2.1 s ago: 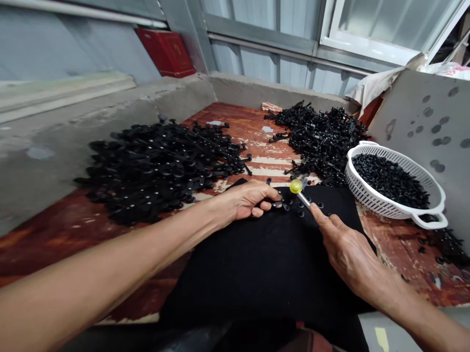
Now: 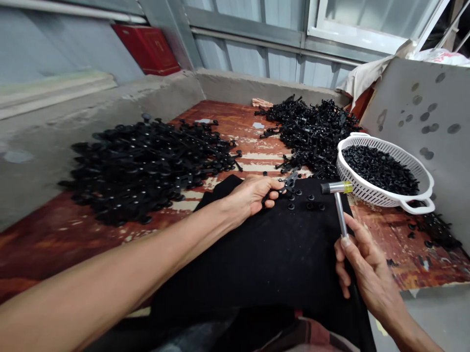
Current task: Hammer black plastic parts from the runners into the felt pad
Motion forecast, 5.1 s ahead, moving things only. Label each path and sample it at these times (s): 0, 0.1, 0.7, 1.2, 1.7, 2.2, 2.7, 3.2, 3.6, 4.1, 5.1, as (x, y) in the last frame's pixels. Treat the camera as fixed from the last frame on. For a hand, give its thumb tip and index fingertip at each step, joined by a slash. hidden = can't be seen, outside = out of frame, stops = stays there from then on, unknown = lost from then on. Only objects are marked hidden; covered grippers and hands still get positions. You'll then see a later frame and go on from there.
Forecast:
small mallet with yellow tip: (344, 231) (343, 231) (343, 230) (343, 231) (345, 232) (345, 231) (345, 232) (345, 233) (346, 233) (321, 226) (307, 211)
black plastic cross-shaped part: (283, 187) (283, 186) (280, 177) (279, 169) (282, 181) (272, 190) stops
left hand: (286, 188)/(280, 184) (285, 189)/(279, 184) (282, 173)/(276, 170) (283, 166)/(277, 160) (292, 183)/(282, 177) (273, 190)/(268, 187) stops
right hand: (341, 234)/(340, 215) (341, 234)/(339, 215) (342, 236)/(340, 216) (344, 238)/(341, 217) (344, 237)/(341, 217) (343, 237)/(342, 216) (343, 236)/(342, 216) (343, 237)/(341, 216) (342, 237)/(341, 215) (327, 241)/(320, 209) (320, 236)/(301, 205)

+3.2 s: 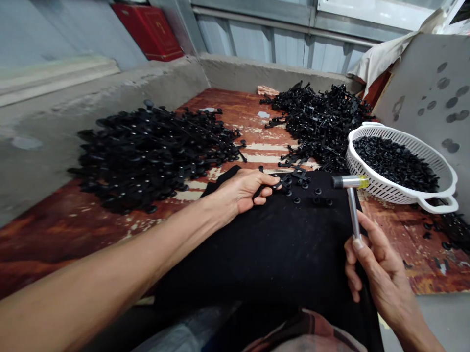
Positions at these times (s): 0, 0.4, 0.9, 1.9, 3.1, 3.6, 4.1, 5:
small mallet with yellow tip: (356, 231) (356, 231) (330, 222) (315, 205) (359, 240) (357, 239) (348, 231) (332, 217)
black plastic cross-shaped part: (278, 183) (278, 183) (280, 182) (278, 181) (283, 213) stops
left hand: (279, 185)/(272, 180) (281, 185)/(273, 181) (282, 183)/(273, 174) (279, 182)/(272, 177) (294, 192)/(283, 211) (291, 195)/(278, 211) stops
right hand: (354, 236)/(352, 212) (353, 235)/(352, 212) (336, 239)/(329, 205) (329, 233)/(309, 200) (360, 248)/(355, 221) (360, 247)/(355, 220) unknown

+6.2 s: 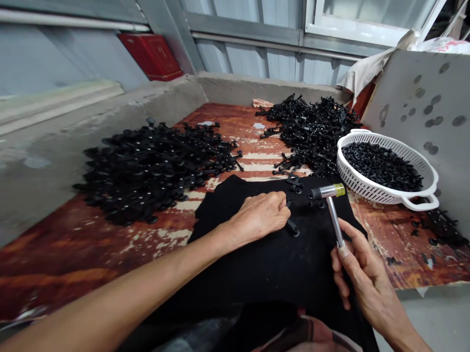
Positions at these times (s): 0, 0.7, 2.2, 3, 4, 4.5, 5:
small mallet with yellow tip: (339, 237) (339, 236) (346, 226) (345, 226) (344, 226) (328, 199) hidden
black plastic cross-shaped part: (288, 217) (291, 193) stops
left hand: (285, 208)/(282, 217) (290, 189)/(285, 197) stops
right hand: (339, 244)/(335, 222) (340, 241)/(334, 221) (345, 230)/(342, 213) (345, 230)/(341, 212) (342, 232)/(338, 211) (337, 218)/(325, 189) unknown

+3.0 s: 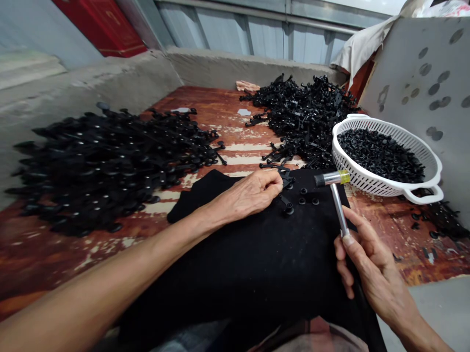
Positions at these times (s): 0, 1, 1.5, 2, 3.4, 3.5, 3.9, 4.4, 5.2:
small mallet with yellow tip: (343, 226) (341, 226) (324, 195) hidden (348, 231) (347, 232) (349, 231) (357, 234) (355, 256)
black plastic cross-shaped part: (283, 191) (283, 192) (283, 192) (283, 190) (130, 67) hidden hidden hidden hidden
black plastic cross-shaped part: (286, 177) (286, 177) (286, 177) (286, 177) (286, 177) (286, 177) (295, 173) (306, 212) (328, 270)
left hand: (279, 187)/(276, 196) (279, 187)/(275, 196) (279, 188)/(277, 197) (280, 188)/(276, 197) (148, 80)/(141, 70) (174, 89)/(168, 76) (281, 166)/(295, 169) (303, 229)/(298, 234) (317, 271)/(311, 281)
right hand: (343, 231)/(338, 209) (339, 233)/(334, 208) (333, 217)/(320, 184) unknown

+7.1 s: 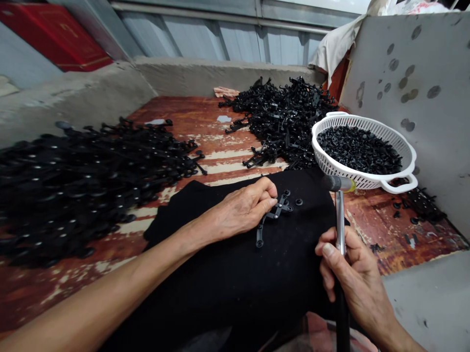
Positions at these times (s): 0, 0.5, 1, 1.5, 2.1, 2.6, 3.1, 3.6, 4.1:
small mallet with yellow tip: (341, 246) (340, 246) (321, 225) (310, 210) (347, 227) (350, 228) (348, 228) (332, 221) (335, 204)
black plastic cross-shaped part: (271, 213) (272, 213) (267, 213) (263, 209) (256, 204) (264, 198) (263, 200) (262, 203) (262, 204)
right hand: (322, 241)/(321, 242) (321, 241)/(321, 241) (329, 245)/(316, 205) (336, 237)/(312, 201) (348, 228)/(344, 198) (349, 227)/(346, 203) (346, 226)/(343, 201) (334, 230)/(325, 200) (333, 226)/(318, 188)

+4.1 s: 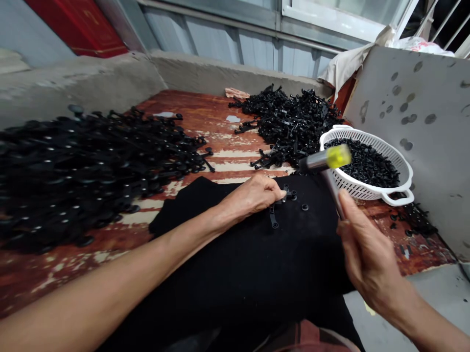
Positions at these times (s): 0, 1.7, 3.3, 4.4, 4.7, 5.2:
small mallet with yellow tip: (341, 210) (350, 240) (347, 233) (346, 233) (339, 223) (335, 214)
black plastic cross-shaped part: (274, 205) hidden (288, 219) (292, 218) stops
right hand: (337, 231)/(326, 194) (349, 233)/(341, 213) (345, 243)/(340, 209) (348, 243)/(338, 212) (347, 240)/(333, 207) (348, 233)/(330, 202)

